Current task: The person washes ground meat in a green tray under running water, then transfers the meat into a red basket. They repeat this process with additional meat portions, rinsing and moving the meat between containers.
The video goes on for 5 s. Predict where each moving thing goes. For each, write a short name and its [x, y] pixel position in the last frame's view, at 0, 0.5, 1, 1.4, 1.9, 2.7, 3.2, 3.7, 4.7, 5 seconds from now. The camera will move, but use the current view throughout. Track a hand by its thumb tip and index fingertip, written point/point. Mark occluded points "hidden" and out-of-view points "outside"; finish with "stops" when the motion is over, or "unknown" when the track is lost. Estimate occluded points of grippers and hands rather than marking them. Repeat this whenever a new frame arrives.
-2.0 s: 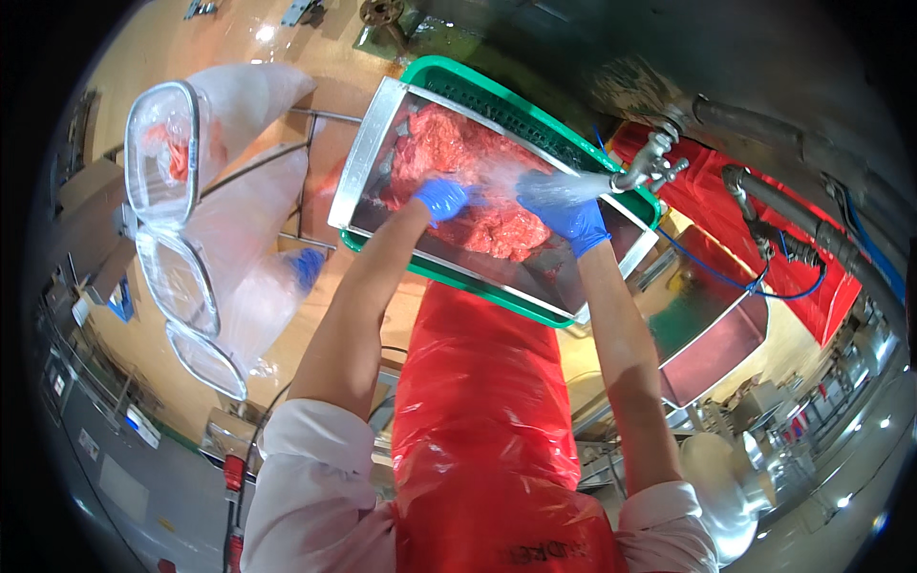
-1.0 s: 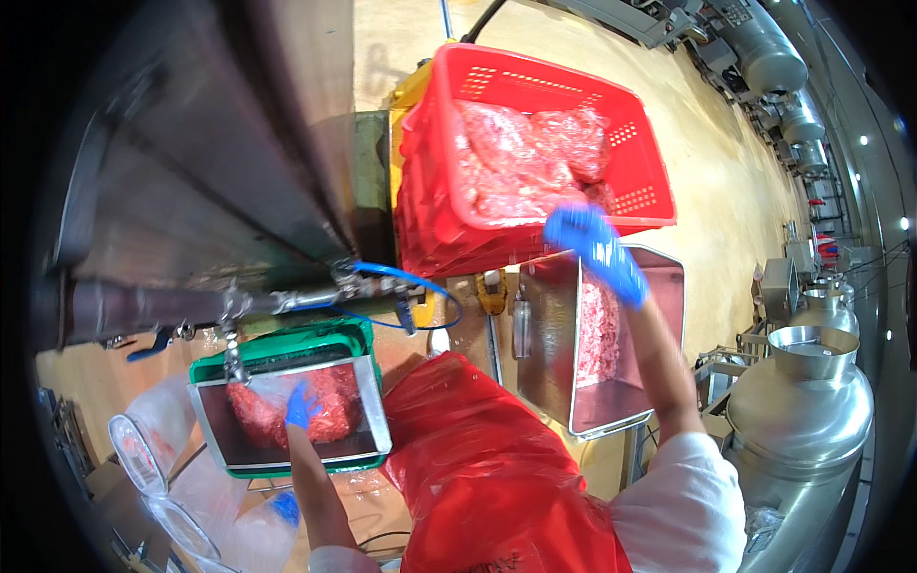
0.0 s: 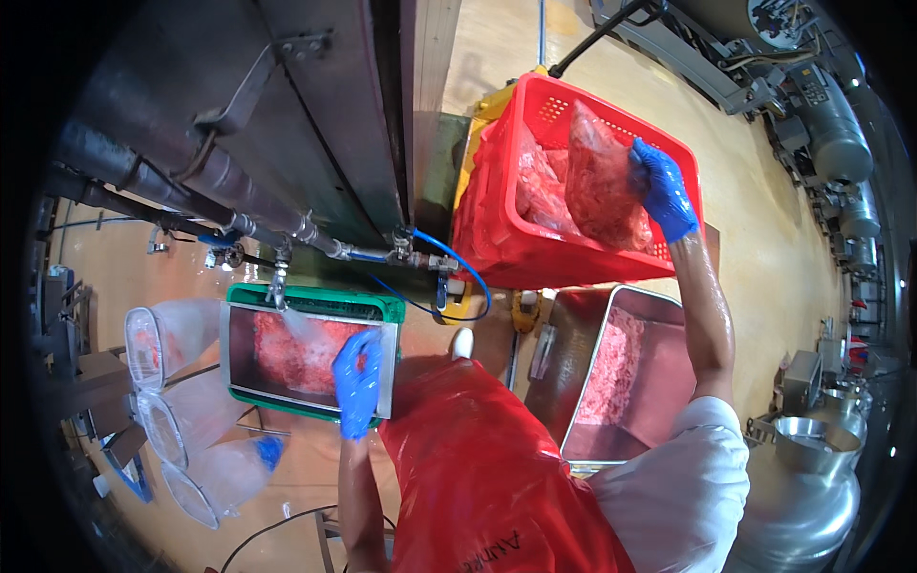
clear plastic bag of meat: [602, 186] [375, 362] [324, 397] [337, 396] [331, 384] [220, 430] [195, 391] stops
pile of ground meat: [304, 351] [304, 351] [304, 351] [304, 351] [304, 351] [303, 352] [316, 357] [324, 360] [309, 360] [304, 353]
left hand: [379, 351]/[377, 339] [417, 390]/[401, 371] [313, 383]/[306, 390] [311, 371]/[313, 378] [321, 398]/[347, 383] [199, 445]/[206, 445] [203, 415]/[197, 410] [294, 360]/[296, 347] [309, 391]/[308, 367] [323, 361]/[317, 352]
right hand: [634, 142]/[636, 164] [405, 327]/[401, 347] [326, 383]/[329, 400] [316, 374]/[310, 385] [344, 376]/[344, 377] [337, 381]/[340, 371] [352, 381]/[348, 362] [357, 361]/[371, 351] [338, 388]/[344, 381] [333, 368]/[337, 372]

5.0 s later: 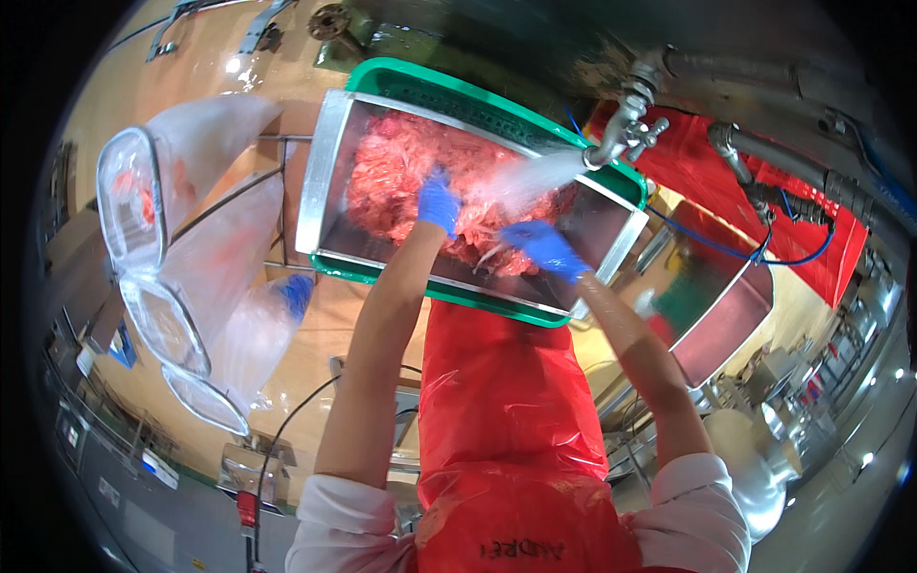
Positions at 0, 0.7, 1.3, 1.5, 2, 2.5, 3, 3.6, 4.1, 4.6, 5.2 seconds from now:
pile of ground meat: [447, 189] [464, 200] [464, 200] [452, 179] [458, 179] [482, 193] [465, 184] [455, 184] [458, 182] [466, 186] [432, 185]
left hand: [459, 201]/[449, 186] [494, 132]/[509, 103] [476, 110]/[471, 86] [427, 144]/[390, 134] [445, 208]/[430, 194] [466, 221]/[442, 195] [407, 166]/[381, 160] [480, 183]/[470, 145] [436, 197]/[435, 183] [466, 236]/[466, 205] [512, 171]/[508, 177]
right hand: [510, 230]/[500, 230] [565, 171]/[550, 155] [536, 159]/[517, 154] [488, 184]/[481, 169] [473, 210]/[472, 196] [530, 227]/[537, 215] [547, 189]/[554, 179] [550, 161]/[531, 160] [562, 133]/[532, 139] [561, 146]/[548, 150] [743, 397]/[744, 364]

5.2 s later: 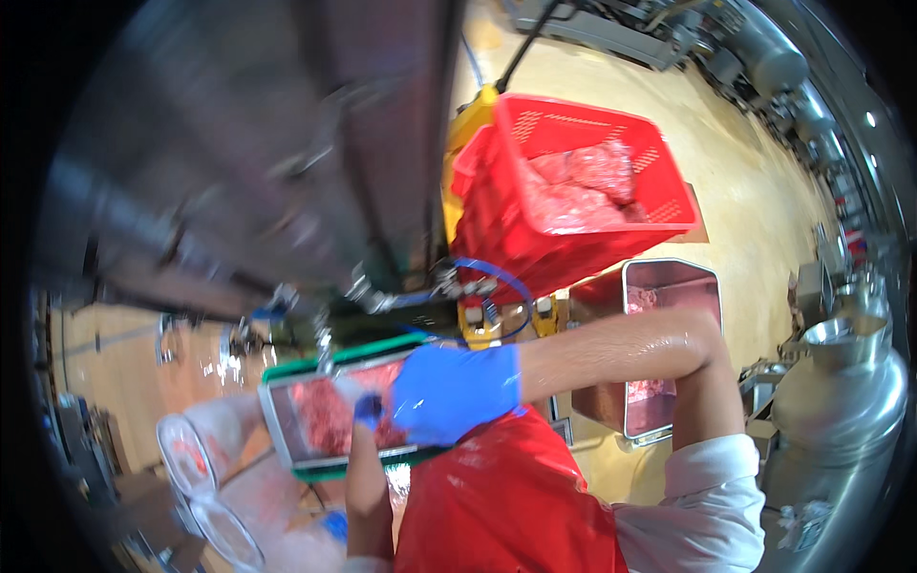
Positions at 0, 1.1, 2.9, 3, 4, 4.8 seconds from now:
knotted plastic bag of meat: [573, 209] hidden [389, 477] [389, 466] [362, 426] [368, 431]
left hand: [381, 378]/[379, 383] [410, 399]/[412, 404] [358, 425]/[386, 404] [370, 417]/[391, 404] [347, 423]/[346, 436] [355, 404]/[349, 406]
right hand: [425, 438]/[424, 417] [576, 350]/[539, 320] [455, 413]/[449, 423] [441, 417]/[440, 426] [371, 409]/[377, 392] [399, 435]/[410, 433]

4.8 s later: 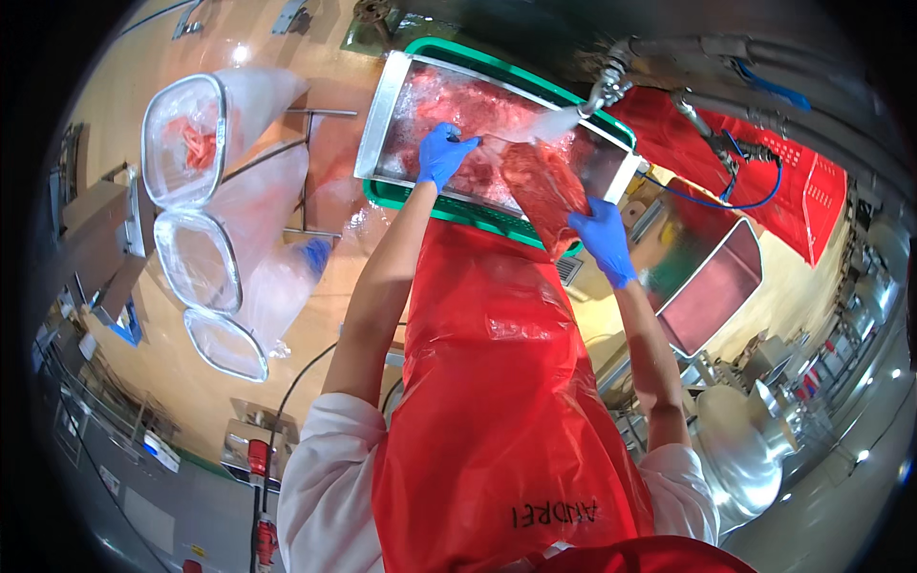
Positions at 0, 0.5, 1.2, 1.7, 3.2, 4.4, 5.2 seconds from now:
knotted plastic bag of meat: [542, 189] [536, 187] [553, 195] [578, 214] [514, 205] [501, 214] [477, 208]
left hand: [473, 140]/[457, 137] [510, 174]/[525, 190] [507, 196]/[506, 208] [519, 216]/[517, 223] [510, 247]/[510, 254] [510, 262]/[503, 277] [462, 169]/[457, 171]
right hand: [568, 212]/[571, 215] [595, 200]/[592, 220] [665, 208]/[659, 230] [692, 225]/[684, 238] [488, 229]/[489, 236] [488, 158]/[488, 165] [488, 154]/[482, 165]

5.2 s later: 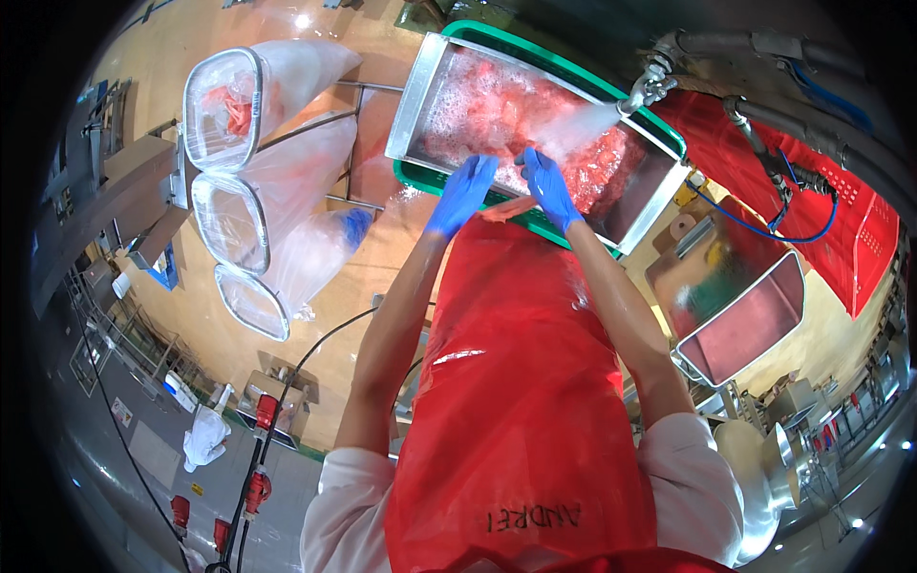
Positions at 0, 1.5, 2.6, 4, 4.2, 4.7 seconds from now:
knotted plastic bag of meat: [507, 206] [525, 185] [193, 264] hidden hidden hidden
left hand: [494, 165]/[490, 165] [523, 192]/[519, 188] [145, 267]/[152, 266] [468, 150]/[462, 144] [517, 126]/[511, 128] [440, 95]/[443, 100]
right hand: [524, 151]/[519, 162] [528, 172]/[517, 174] [490, 144]/[522, 117] [531, 175]/[538, 156] [564, 158]/[574, 157] [468, 238]/[469, 220]

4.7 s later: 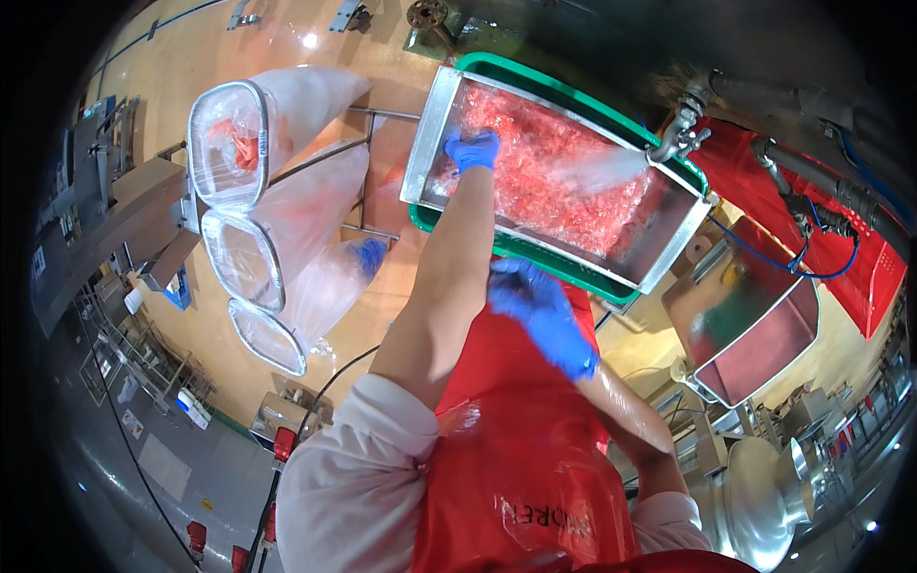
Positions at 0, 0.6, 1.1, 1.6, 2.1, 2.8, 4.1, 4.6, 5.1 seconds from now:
rectangular steel tray: [552, 175] [552, 175] [550, 168] [550, 157] [534, 161] [528, 162] [539, 158] [544, 152] [566, 175]
left hand: [454, 128]/[458, 134] [516, 128]/[498, 111] [467, 154]/[453, 133] [456, 127]/[431, 116] [453, 127]/[429, 119] [457, 121]/[437, 115] [454, 121]/[428, 111] [452, 120]/[427, 110] [567, 144]/[558, 137]
right hand: [493, 295]/[493, 276] [498, 304]/[490, 286] [536, 178]/[537, 164] [547, 194]/[558, 184] [528, 166]/[532, 144] [515, 187]/[508, 167] [598, 182]/[607, 179] [487, 149]/[494, 128] [610, 163]/[602, 157]

